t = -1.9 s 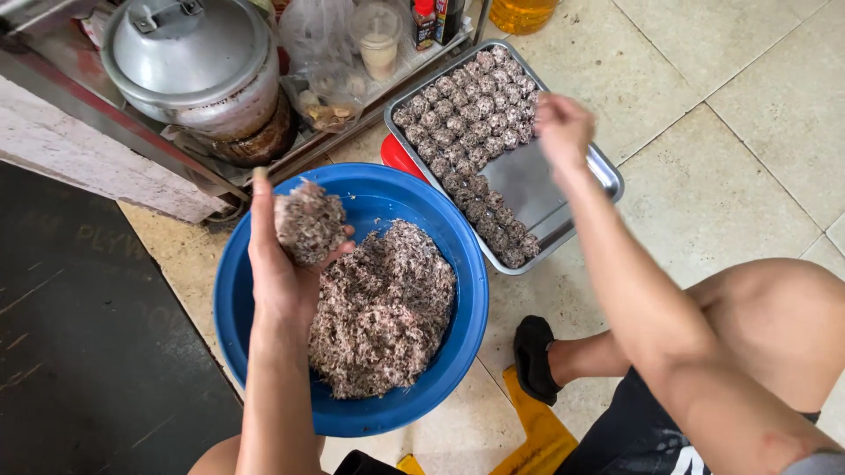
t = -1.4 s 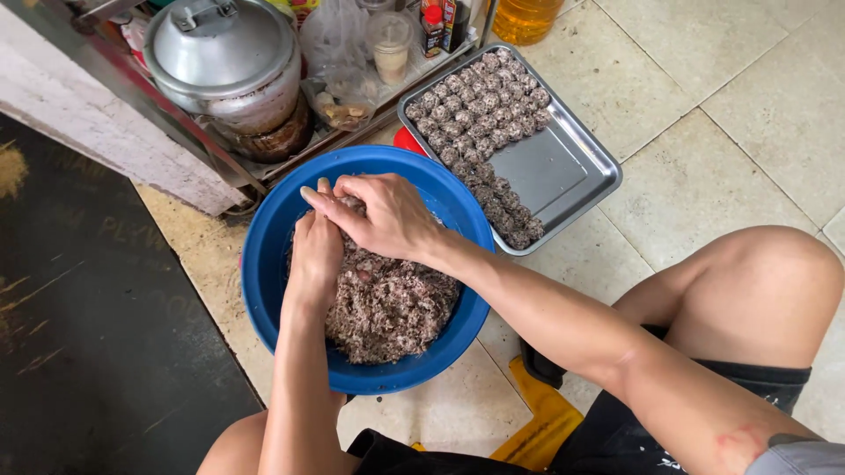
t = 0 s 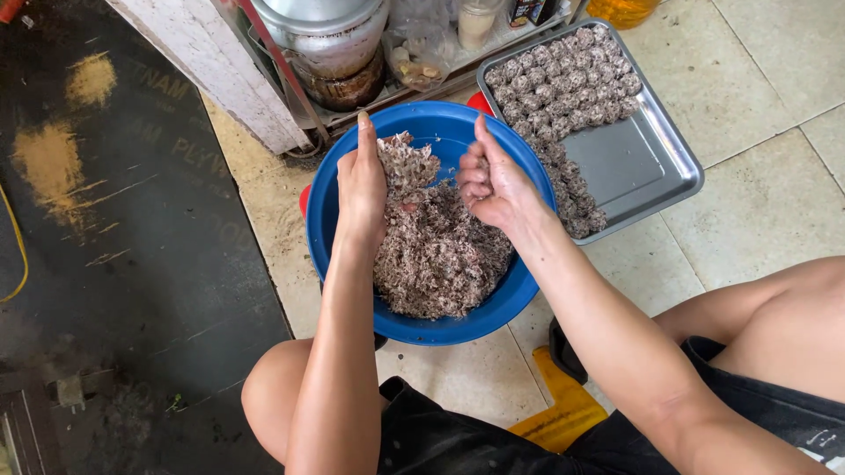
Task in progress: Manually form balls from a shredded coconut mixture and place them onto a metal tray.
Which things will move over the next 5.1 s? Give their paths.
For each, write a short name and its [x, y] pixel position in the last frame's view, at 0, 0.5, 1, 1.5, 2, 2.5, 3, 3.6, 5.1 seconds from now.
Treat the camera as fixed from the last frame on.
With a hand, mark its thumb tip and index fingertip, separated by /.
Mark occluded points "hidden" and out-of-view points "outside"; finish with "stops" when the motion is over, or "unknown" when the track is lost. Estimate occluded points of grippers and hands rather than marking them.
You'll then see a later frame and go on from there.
first lump of coconut mixture: [405, 166] [400, 162] [403, 162] [404, 161] [413, 158] [415, 165] [418, 171] [399, 150] [388, 154]
coconut ball: [482, 168] [471, 184] [459, 174] [489, 173] [610, 122] [631, 101] stops
left hand: [359, 116]/[403, 150] [353, 114]/[404, 136] [354, 111]/[407, 135] [358, 112]/[409, 135] [377, 103]/[421, 127] [385, 110]/[420, 136] [393, 133]/[413, 131] [352, 123]/[397, 148] [418, 153]/[418, 140]
right hand: [478, 126]/[473, 150] [471, 151]/[455, 161] [467, 156]/[449, 162] [487, 124]/[490, 160] [616, 90]/[600, 103] [628, 113]/[638, 86] [541, 93]/[534, 85] [373, 150]/[394, 131] [418, 126]/[400, 114]

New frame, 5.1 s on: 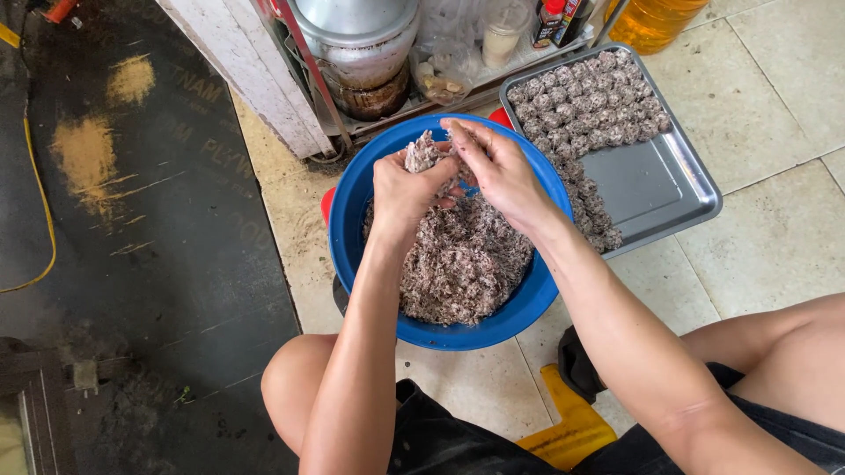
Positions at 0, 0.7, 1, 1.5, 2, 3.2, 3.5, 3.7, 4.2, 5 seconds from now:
first lump of coconut mixture: [425, 158] [422, 159] [421, 159] [420, 158] [423, 157] [438, 153] [443, 152] [440, 156] [442, 182] [445, 176]
coconut ball: [462, 148] [502, 179] [480, 178] [485, 188] [504, 191] [597, 155] [591, 160] stops
left hand: [455, 159]/[455, 146] [437, 143]/[437, 138] [431, 128]/[434, 137] [424, 121]/[428, 135] [427, 118]/[432, 134] [446, 112]/[446, 135] [452, 112]/[450, 134] [410, 103]/[452, 139] [424, 116]/[419, 157] [419, 140]/[449, 181]
right hand: [457, 133]/[438, 121] [503, 135]/[505, 167] [492, 152]/[482, 158] [498, 147]/[477, 164] [508, 148]/[497, 175] [606, 135]/[594, 143] [584, 159]/[586, 146] [600, 147]/[599, 133] [455, 155]/[441, 168] [428, 140]/[447, 167]

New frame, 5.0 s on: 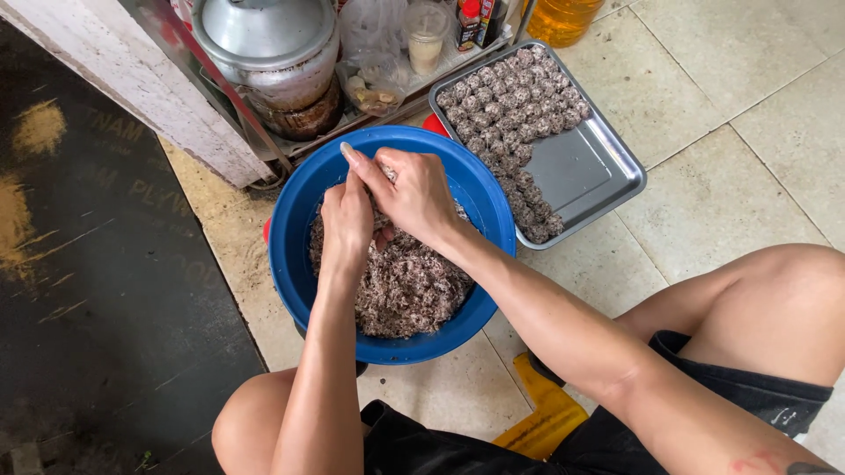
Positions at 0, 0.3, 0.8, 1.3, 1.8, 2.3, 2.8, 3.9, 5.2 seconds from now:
first lump of coconut mixture: [380, 191] [382, 194] [359, 190] [357, 189] [356, 188] [354, 187] [357, 185] [374, 187] [380, 201]
coconut ball: hidden hidden [437, 153] [436, 195] [436, 199] [421, 194] [453, 179] hidden [530, 148]
left hand: [349, 159]/[387, 195] [354, 159]/[387, 188] [320, 149]/[357, 190] [318, 148]/[357, 188] [318, 144]/[358, 182] [316, 145]/[356, 183] [321, 141]/[359, 177] [353, 142]/[380, 176] [353, 155]/[399, 190]
right hand: [356, 158]/[381, 182] [355, 156]/[391, 182] [448, 103]/[421, 147] [427, 152]/[427, 179] [432, 165]/[420, 179] [428, 176]/[411, 186] [459, 133]/[449, 156] [511, 127]/[509, 114] [353, 155]/[373, 174]

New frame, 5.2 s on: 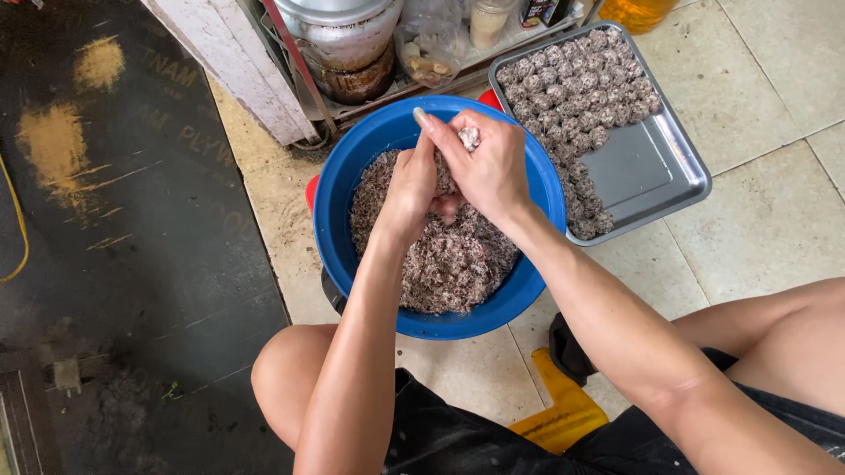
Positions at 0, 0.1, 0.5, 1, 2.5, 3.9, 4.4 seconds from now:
first lump of coconut mixture: [444, 172] [442, 173] [438, 155] [420, 144] [423, 142] [451, 165] [443, 163]
coconut ball: [467, 137] [461, 139] [478, 144] [488, 166] [501, 183] [612, 132] [612, 132]
left hand: [424, 120]/[462, 163] [422, 115]/[461, 155] [434, 107]/[451, 141] [409, 102]/[428, 126] [413, 97]/[430, 123] [435, 108]/[456, 129] [430, 111]/[438, 124]
right hand: [428, 119]/[442, 142] [425, 127]/[439, 141] [494, 98]/[463, 124] [488, 126]/[480, 141] [501, 143]/[506, 170] [501, 123]/[491, 110] [430, 131]/[437, 142]

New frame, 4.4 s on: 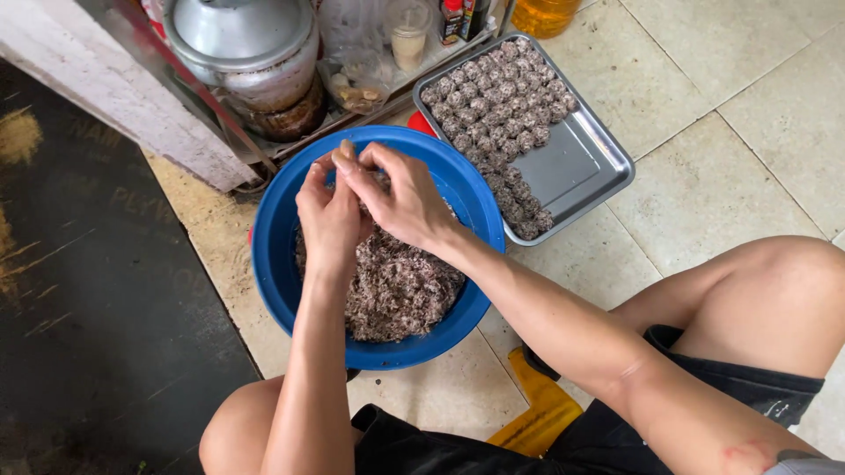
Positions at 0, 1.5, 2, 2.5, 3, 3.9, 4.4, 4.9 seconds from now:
first lump of coconut mixture: [366, 195] [342, 171] [344, 177] [368, 190] [352, 186] [339, 173] [345, 171] [367, 166]
coconut ball: hidden [419, 187] [425, 193] [397, 183] [409, 184] [422, 197] [438, 170] [560, 131]
left hand: [342, 148]/[355, 157] [308, 166]/[333, 165] [321, 166]/[339, 164] [363, 176]/[351, 166] [359, 176]/[355, 174] [334, 162]/[332, 162] [341, 157]/[339, 157] [363, 154]/[360, 156]
right hand: [343, 168]/[357, 176] [412, 131]/[422, 163] [425, 148]/[416, 170] [375, 173]/[367, 167] [393, 158]/[386, 156] [416, 170]/[403, 181] [444, 137]/[428, 148] [570, 114]/[558, 115]

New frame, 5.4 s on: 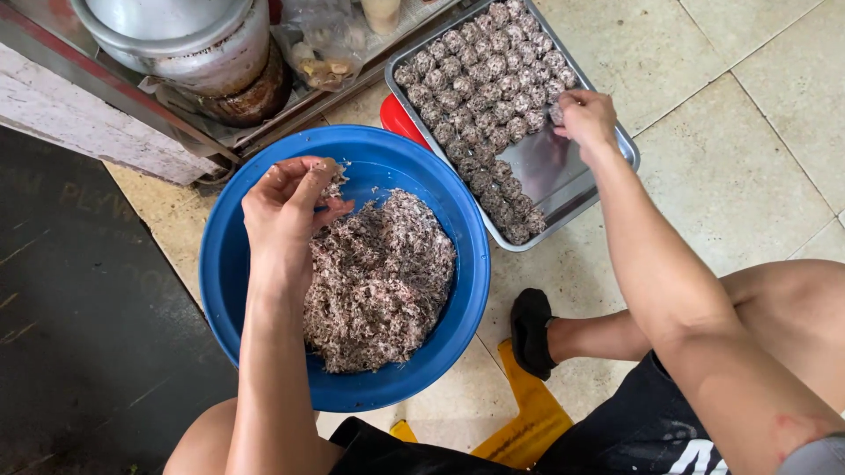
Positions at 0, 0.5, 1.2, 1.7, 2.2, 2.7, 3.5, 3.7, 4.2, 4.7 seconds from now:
first lump of coconut mixture: [330, 179] [248, 207] [210, 280] [203, 297] [224, 287] hidden hidden hidden hidden hidden
second lump of coconut mixture: hidden hidden hidden [283, 238] [317, 255] [339, 279] [347, 285] [344, 282] [319, 278] [294, 258]
coconut ball: hidden hidden hidden hidden hidden hidden hidden hidden [362, 214] [411, 214]
left hand: [326, 165]/[325, 165] [217, 168]/[236, 141] [173, 251]/[214, 262] [149, 269]/[196, 267] [166, 273]/[212, 259] [285, 238]/[340, 211] [306, 245]/[338, 218] [303, 243]/[338, 220] [317, 256]/[335, 235] [260, 246]/[287, 218]
right hand: [565, 96]/[560, 97] [558, 80]/[553, 67] [289, 213]/[311, 214] [300, 273]/[284, 242] [311, 279]/[289, 239] [296, 277]/[328, 236] [298, 243]/[337, 241] [294, 235]/[341, 244] [337, 178]/[335, 205] [388, 163]/[405, 200]

